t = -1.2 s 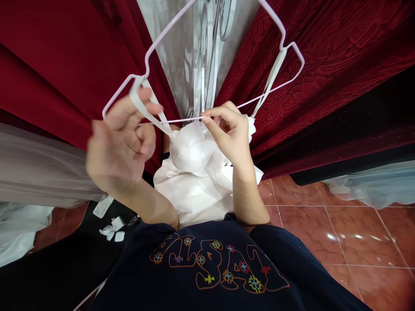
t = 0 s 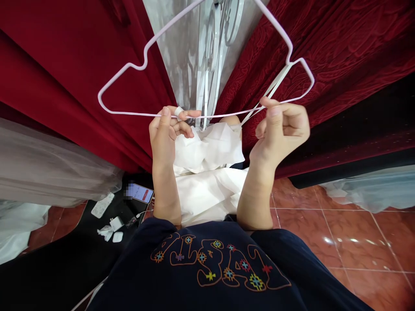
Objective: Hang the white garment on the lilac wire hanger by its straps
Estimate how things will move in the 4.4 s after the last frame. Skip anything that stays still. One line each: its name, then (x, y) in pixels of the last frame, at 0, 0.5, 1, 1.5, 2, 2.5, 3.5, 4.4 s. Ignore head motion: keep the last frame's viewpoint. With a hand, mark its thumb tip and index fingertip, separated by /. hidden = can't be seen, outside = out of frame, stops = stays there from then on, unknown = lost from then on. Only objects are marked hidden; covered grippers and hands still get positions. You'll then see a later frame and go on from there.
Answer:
lilac wire hanger: (214, 65) (211, 67) (212, 66) (213, 65) (214, 63) (223, 64) (225, 68) (229, 67)
left hand: (160, 95)/(179, 121) (162, 96)/(180, 121) (161, 96)/(178, 123) (160, 97)/(176, 125) (169, 101)/(181, 124) (134, 118)/(134, 104) (150, 99)/(149, 84) (124, 109)/(134, 110)
right hand: (273, 104)/(267, 114) (259, 105)/(262, 92) (263, 95)/(257, 100) (349, 92)/(347, 76) (222, 111)/(212, 119) (231, 111)/(221, 121) stops

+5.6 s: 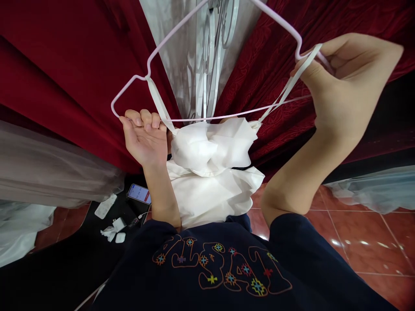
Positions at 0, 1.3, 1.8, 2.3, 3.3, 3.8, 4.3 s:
lilac wire hanger: (222, 67) (220, 71) (223, 70) (224, 67) (207, 68) (204, 68) (201, 69)
left hand: (116, 111)/(137, 131) (167, 125)/(183, 127) (167, 107)/(183, 109) (83, 86)/(100, 77) (179, 110)/(184, 119) (175, 107)/(177, 118) (175, 108)/(177, 107)
right hand: (298, 59)/(295, 63) (212, 119)/(207, 119) (213, 119)/(207, 118) (216, 117)/(211, 119) (223, 114)/(218, 111) (257, 103)/(256, 93) (252, 98)/(249, 87)

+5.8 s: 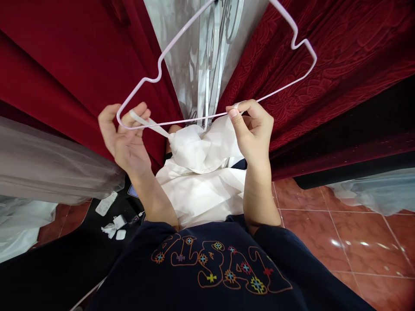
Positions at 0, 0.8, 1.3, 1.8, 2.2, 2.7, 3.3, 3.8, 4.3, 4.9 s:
left hand: (136, 134)/(118, 109) (137, 125)/(76, 95) (159, 109)/(145, 31) (139, 91)/(128, 80) (114, 107)/(133, 124) (105, 103)/(122, 121) (96, 98)/(123, 123) (104, 95)/(132, 121) (176, 113)/(184, 129) (169, 130)/(184, 132)
right hand: (231, 109)/(229, 118) (229, 108)/(227, 117) (228, 111)/(226, 119) (230, 112)/(226, 120) (241, 109)/(231, 104) (328, 80)/(331, 71) (279, 70)/(286, 55) (211, 128)/(205, 120) (213, 126)/(210, 123) (212, 123)/(206, 121)

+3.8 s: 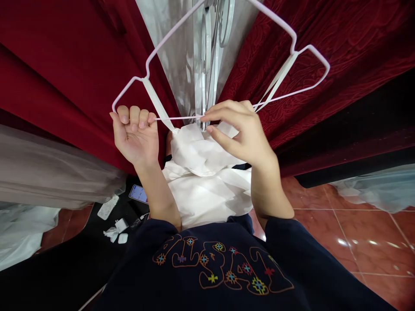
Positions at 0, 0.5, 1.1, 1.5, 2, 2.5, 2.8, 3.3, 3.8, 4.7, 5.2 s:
lilac wire hanger: (220, 65) (224, 67) (214, 69) (214, 69) (218, 67) (208, 68) (209, 69) (212, 66) (217, 66) (238, 60) (231, 60)
left hand: (103, 101)/(130, 126) (173, 117)/(181, 131) (165, 134)/(181, 135) (131, 113)/(166, 111) (92, 115)/(114, 106) (164, 109)/(176, 121) (153, 104)/(170, 122) (153, 102)/(166, 122) (161, 103)/(171, 123) (113, 125)/(117, 124) (164, 99)/(155, 82)
right hand: (207, 130)/(202, 123) (210, 128)/(207, 125) (209, 125)/(203, 123) (204, 122)/(202, 124) (204, 120)/(202, 123) (206, 119)/(201, 119) (273, 98)/(280, 85) (272, 92)/(272, 86) (327, 119)/(326, 111) (233, 109)/(244, 89) (227, 114)/(241, 92)

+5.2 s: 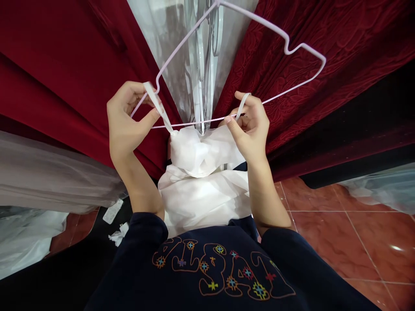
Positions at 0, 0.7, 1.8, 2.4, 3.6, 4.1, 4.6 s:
lilac wire hanger: (222, 69) (214, 71) (215, 72) (212, 77) (204, 75) (213, 77) (217, 75)
left hand: (162, 107)/(153, 92) (132, 115)/(155, 126) (131, 113)/(153, 126) (134, 122)/(162, 118) (160, 113)/(170, 124) (163, 113)/(173, 125) (165, 113)/(175, 124)
right hand: (222, 118)/(235, 96) (241, 111)/(243, 93) (259, 111)/(254, 102) (215, 126)/(209, 119) (266, 105)/(273, 89) (271, 79)/(266, 74) (340, 93)/(314, 103)

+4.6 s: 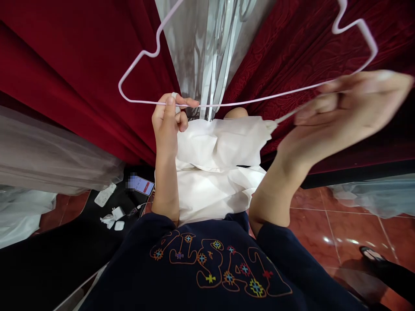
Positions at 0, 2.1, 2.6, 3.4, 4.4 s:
lilac wire hanger: (245, 45) (238, 42) (240, 39) (243, 42) (231, 45)
white strappy garment: (215, 168) (206, 169) (218, 168) (211, 171) (209, 171)
left hand: (172, 90)/(182, 106) (117, 90)/(159, 113) (114, 87)/(150, 114) (120, 86)/(156, 115) (138, 114)/(172, 117)

